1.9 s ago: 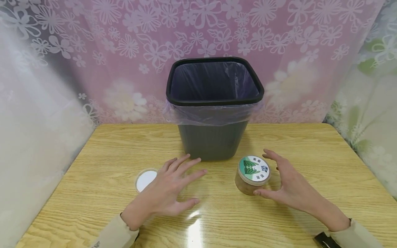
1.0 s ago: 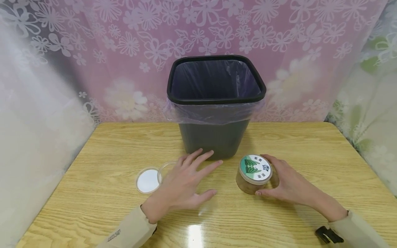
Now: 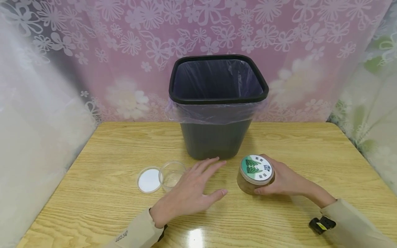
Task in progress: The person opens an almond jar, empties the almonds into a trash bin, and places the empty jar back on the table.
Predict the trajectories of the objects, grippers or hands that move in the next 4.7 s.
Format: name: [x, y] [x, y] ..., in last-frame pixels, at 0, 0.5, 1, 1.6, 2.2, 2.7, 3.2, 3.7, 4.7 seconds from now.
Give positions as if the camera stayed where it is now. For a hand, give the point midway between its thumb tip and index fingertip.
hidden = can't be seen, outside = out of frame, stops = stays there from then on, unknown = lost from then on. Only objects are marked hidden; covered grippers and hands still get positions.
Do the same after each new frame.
clear plastic almond jar: [254, 179] [262, 174] [261, 176] [256, 179] [251, 188] [246, 188] stops
jar lid with green and white label: [257, 169] [254, 168] [246, 172] [237, 177] [231, 186] [226, 186] stops
left hand: [230, 175] [230, 174] [231, 172] [235, 179] [236, 192] [232, 190] [231, 187] [233, 186] [234, 183]
right hand: [256, 175] [260, 173] [257, 175] [251, 180] [244, 188] stops

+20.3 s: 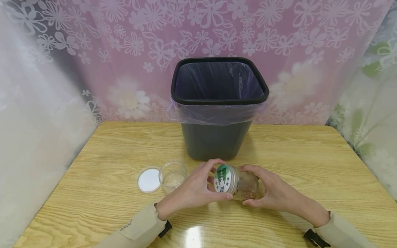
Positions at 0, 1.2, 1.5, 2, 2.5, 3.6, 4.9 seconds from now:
clear plastic almond jar: [244, 184] [244, 184] [244, 184] [244, 184] [244, 183] [255, 175] [295, 148]
jar lid with green and white label: [225, 180] [224, 181] [225, 181] [224, 179] [223, 179] [219, 182] [218, 187]
right hand: [245, 185] [245, 185] [245, 185] [245, 185] [246, 185] [260, 173] [304, 150]

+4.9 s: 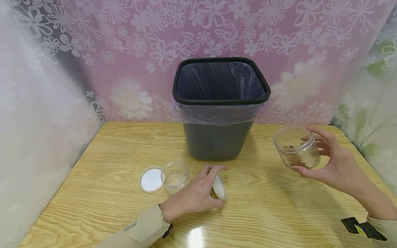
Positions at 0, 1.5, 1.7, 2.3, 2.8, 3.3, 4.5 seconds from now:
clear plastic almond jar: [297, 148] [296, 149] [296, 149] [302, 145] [306, 138] [311, 125] [304, 83]
left hand: [230, 183] [223, 175] [219, 173] [206, 152] [204, 134] [207, 120] [219, 111]
right hand: [306, 150] [306, 151] [305, 151] [313, 144] [318, 140] [323, 127] [312, 87]

